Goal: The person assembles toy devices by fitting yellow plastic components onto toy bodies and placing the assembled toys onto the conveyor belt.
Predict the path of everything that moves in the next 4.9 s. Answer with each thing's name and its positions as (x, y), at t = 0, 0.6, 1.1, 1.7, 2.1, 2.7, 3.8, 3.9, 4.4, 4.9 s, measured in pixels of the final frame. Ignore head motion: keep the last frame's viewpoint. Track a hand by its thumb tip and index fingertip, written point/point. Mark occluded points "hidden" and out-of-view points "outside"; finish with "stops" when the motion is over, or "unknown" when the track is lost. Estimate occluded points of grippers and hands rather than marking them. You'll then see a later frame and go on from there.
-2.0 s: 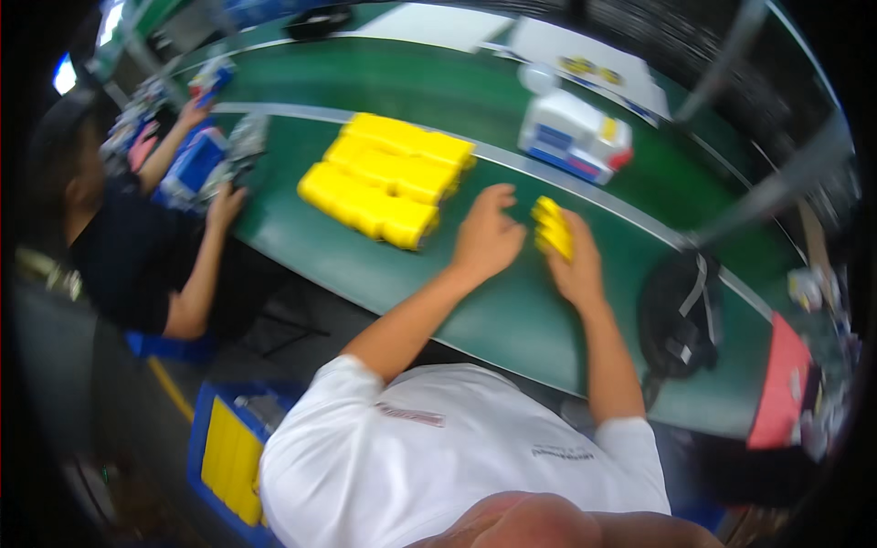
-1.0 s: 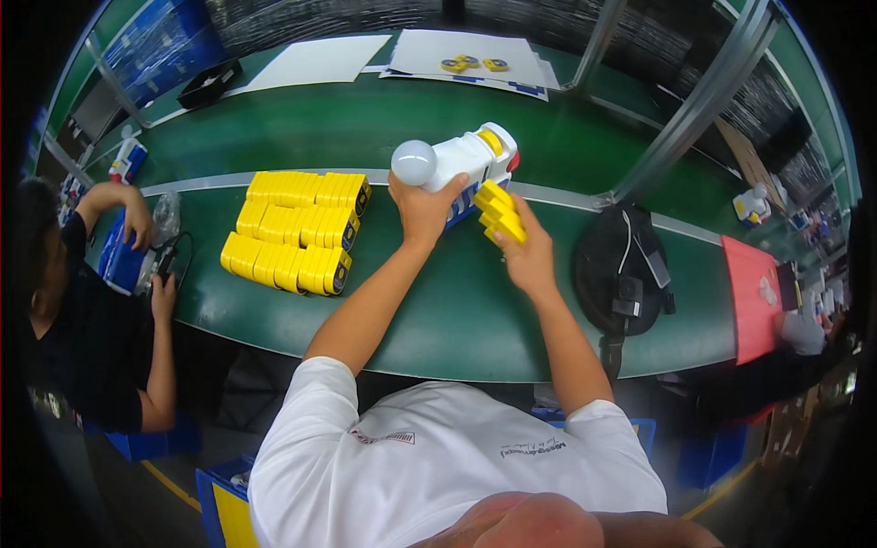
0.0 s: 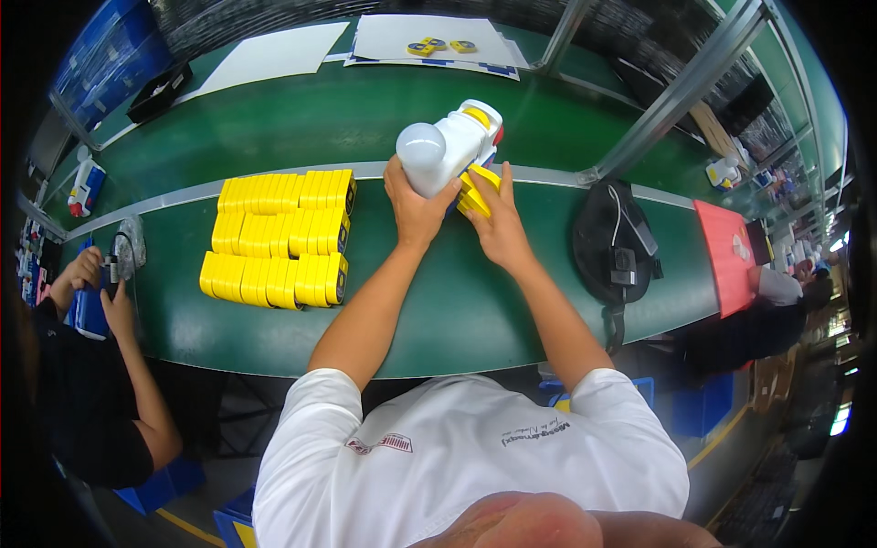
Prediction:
white and blue toy with bulb: (454, 148) (451, 145) (451, 146) (450, 144) (457, 147) (452, 140) (162, 146) (158, 164) (173, 199) (179, 205)
bunch of yellow plastic pieces: (478, 190) (469, 192) (471, 192) (470, 188) (472, 186) (472, 167) (174, 158) (169, 178) (183, 213) (189, 215)
left hand: (458, 184)/(408, 153) (454, 186)/(404, 154) (455, 184)/(404, 153) (454, 183)/(405, 152) (449, 183)/(411, 156) (467, 186)/(412, 152) (160, 150)/(119, 169) (156, 172)/(120, 194) (171, 210)/(139, 215) (318, 175)/(290, 155)
right hand: (473, 214)/(477, 170) (470, 211)/(476, 160) (473, 203)/(467, 173) (461, 202)/(489, 153) (482, 174)/(527, 151) (531, 167)/(514, 145) (470, 170)/(480, 153) (469, 171)/(479, 155) (470, 172)/(478, 155) (475, 170)/(485, 152)

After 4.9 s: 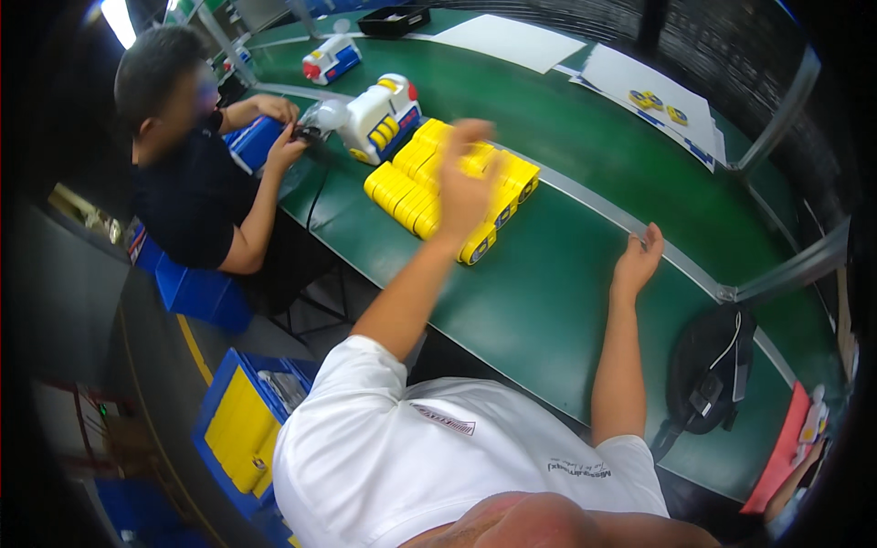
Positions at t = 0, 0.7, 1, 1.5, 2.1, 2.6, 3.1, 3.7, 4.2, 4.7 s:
white and blue toy with bulb: (256, 142) (256, 142) (256, 142) (256, 142) (256, 142) (256, 142) (256, 142) (256, 142) (256, 142) (448, 83)
bunch of yellow plastic pieces: hidden hidden hidden hidden hidden (491, 233) (506, 270) (501, 268) (532, 258) (547, 235)
left hand: (503, 158)/(488, 130) (645, 272)/(635, 264) (641, 276)/(632, 266) (636, 275)/(630, 265) (566, 270)/(570, 249) (479, 259)/(482, 246) (512, 288)/(501, 249) (508, 284)/(491, 248) (511, 297)/(503, 239) (407, 58)/(410, 59)
right hand: (633, 233)/(649, 222) (658, 245)/(654, 230) (658, 245)/(652, 230) (647, 241)/(644, 230) (595, 228)/(601, 214) (521, 230)/(512, 216) (535, 266)/(524, 247) (552, 227)/(538, 216) (527, 278)/(550, 240) (533, 263)/(554, 222)

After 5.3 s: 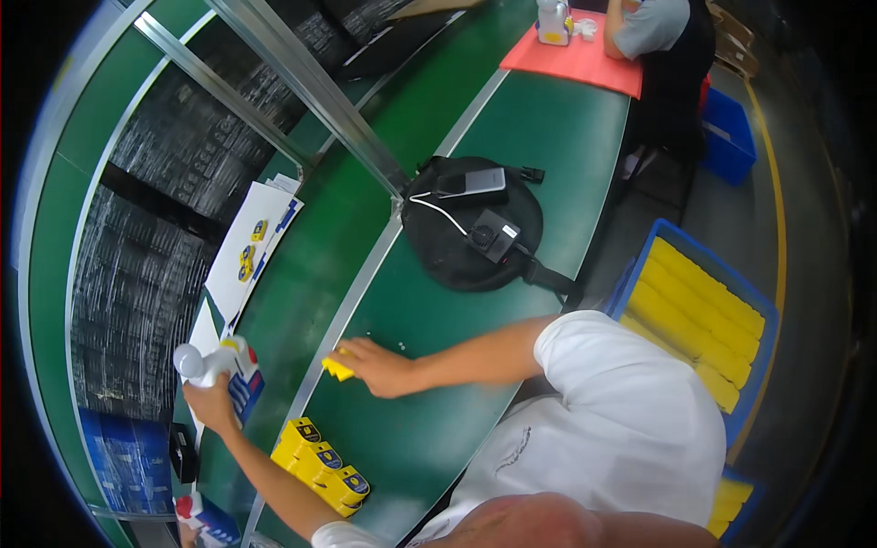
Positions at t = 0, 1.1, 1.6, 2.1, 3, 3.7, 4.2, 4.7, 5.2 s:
white and blue toy with bulb: (230, 375) (284, 380) (282, 383) (281, 393) (283, 373) (215, 397) (243, 521) (260, 512) (268, 516)
bunch of yellow plastic pieces: (338, 366) (348, 354) (347, 356) (350, 354) (322, 343) (259, 370) (254, 510) (275, 508) (280, 518)
left hand: (223, 376)/(195, 379) (320, 371)/(291, 402) (321, 368)/(293, 399) (317, 406)/(297, 397) (335, 355)/(295, 390) (245, 390)/(209, 414) (241, 515)/(230, 536) (266, 517)/(253, 530) (341, 508)/(324, 515)
right hand: (365, 377)/(330, 358) (362, 363)/(328, 347) (358, 368)/(325, 356) (361, 367)/(315, 338) (353, 317)/(345, 299) (334, 318)/(328, 309) (337, 343)/(325, 324) (338, 347)/(324, 329) (336, 356)/(324, 345)

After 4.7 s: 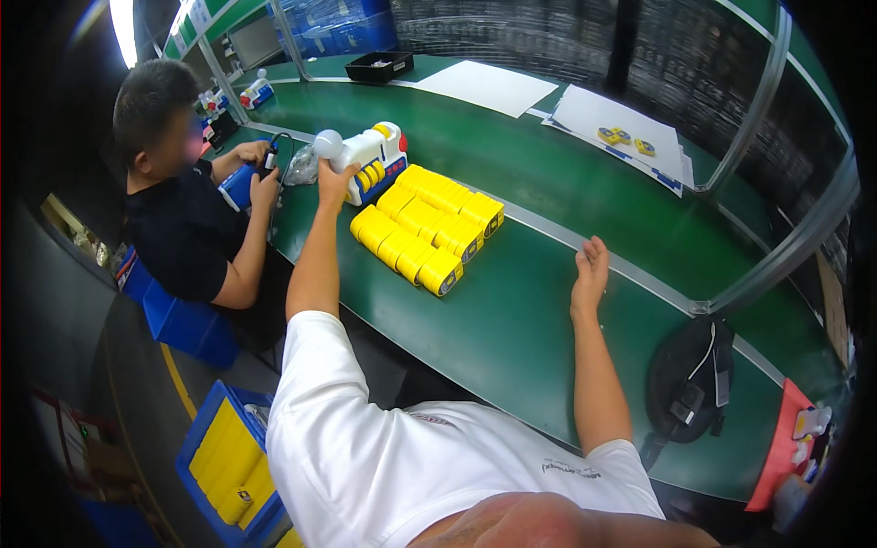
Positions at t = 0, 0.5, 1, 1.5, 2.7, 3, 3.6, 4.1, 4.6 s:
bunch of yellow plastic pieces: hidden hidden (453, 285) (466, 301) (486, 294) (527, 276) (593, 281) (597, 291) (594, 296)
left hand: (359, 166)/(335, 150) (408, 262)/(398, 243) (451, 295)/(455, 282) (467, 313)/(461, 292) (490, 312)/(474, 288) (529, 302)/(507, 277) (592, 263)/(591, 245) (597, 284)/(594, 273) (595, 291)/(594, 277)
right hand: (580, 254)/(592, 237) (571, 252)/(578, 238) (522, 269)/(515, 247) (500, 251)/(489, 236) (524, 240)/(513, 231) (559, 274)/(548, 260) (589, 293)/(606, 260) (586, 304)/(608, 275) (585, 306)/(607, 276)

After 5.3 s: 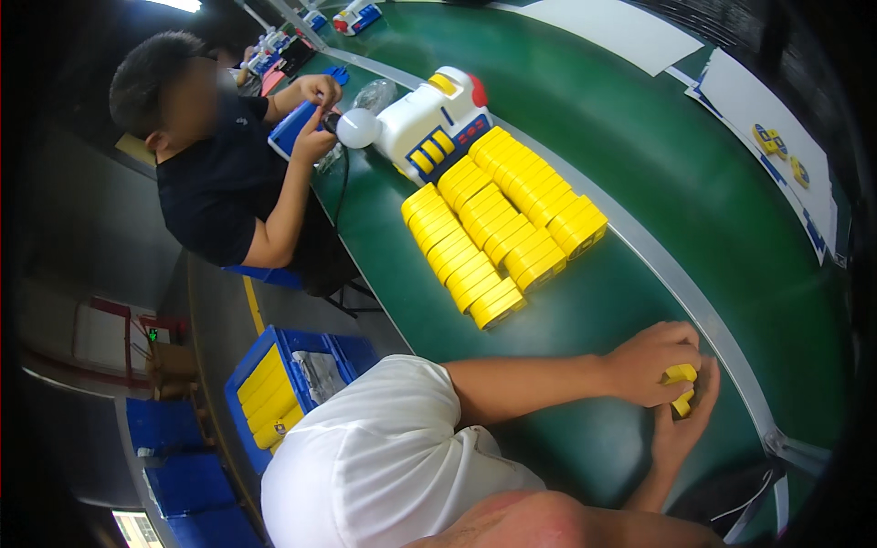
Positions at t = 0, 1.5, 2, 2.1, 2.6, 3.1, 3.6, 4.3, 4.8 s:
left hand: (682, 389)/(692, 370) (686, 385)/(691, 364) (686, 383)/(695, 356) (687, 384)/(695, 358) (682, 380)/(691, 356) (690, 378)/(703, 340) (686, 377)/(698, 354) stops

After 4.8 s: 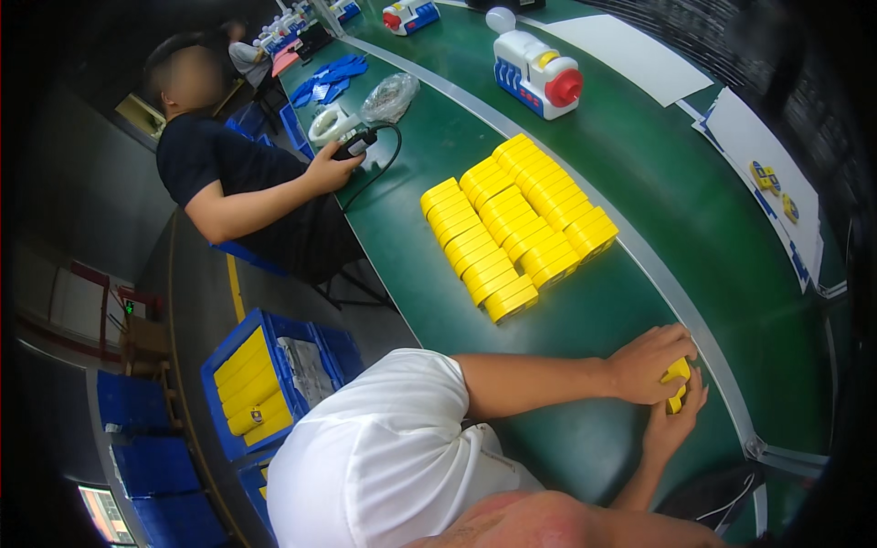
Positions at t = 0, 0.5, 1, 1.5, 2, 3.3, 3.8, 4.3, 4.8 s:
white and blue toy with bulb: (536, 74) (536, 74) (536, 74) (536, 74) (583, 99) (721, 328) (723, 321) (726, 313) (728, 309)
bunch of yellow plastic pieces: (676, 382) (676, 380) (672, 377) (678, 358) (682, 341) (691, 351) (704, 355) (706, 347) (704, 338)
left hand: (676, 384)/(688, 360) (678, 382)/(688, 357) (673, 378)/(685, 353) (683, 280)/(692, 223) (548, 43)/(515, 37) (681, 323)/(660, 251) (687, 342)/(674, 271) stops

